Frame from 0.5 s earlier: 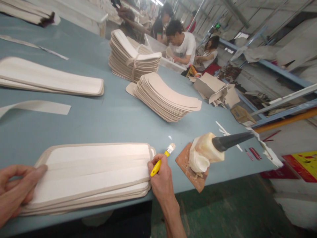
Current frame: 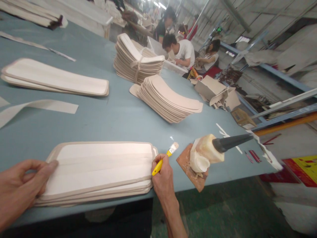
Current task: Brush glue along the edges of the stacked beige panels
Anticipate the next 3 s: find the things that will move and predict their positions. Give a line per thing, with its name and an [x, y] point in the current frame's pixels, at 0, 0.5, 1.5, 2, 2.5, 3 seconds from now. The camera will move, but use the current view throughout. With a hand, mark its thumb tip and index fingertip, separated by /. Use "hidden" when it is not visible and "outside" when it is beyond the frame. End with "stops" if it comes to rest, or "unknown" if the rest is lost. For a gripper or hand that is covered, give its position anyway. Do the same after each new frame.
yellow-handled glue brush: [165, 159] [166, 160] [164, 162] [168, 164] [168, 165] [171, 167]
right hand: [156, 163]/[155, 161] [150, 160]/[156, 161] [152, 163]/[154, 164] [155, 164]/[158, 164] [155, 164]/[159, 164] [157, 164]/[161, 166]

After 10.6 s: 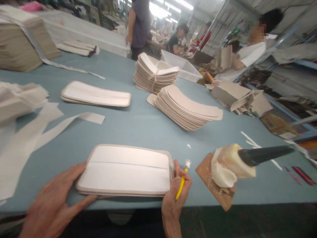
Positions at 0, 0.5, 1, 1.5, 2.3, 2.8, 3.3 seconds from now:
yellow-handled glue brush: [183, 180] [180, 176] [128, 175] [95, 166] [131, 173] [171, 180] [178, 182]
stack of white-lined beige panels: [128, 172] [126, 169] [121, 167] stops
left hand: [89, 192]/[83, 165] [87, 189]/[80, 167] [79, 193]/[84, 181] [76, 190]/[83, 181] [80, 189]/[87, 179] unknown
right hand: [176, 177]/[176, 171] [173, 174]/[175, 169] [133, 165]/[128, 174] [92, 162]/[96, 167] [128, 173]/[128, 177] [170, 182]/[167, 184] [173, 178]/[170, 180]

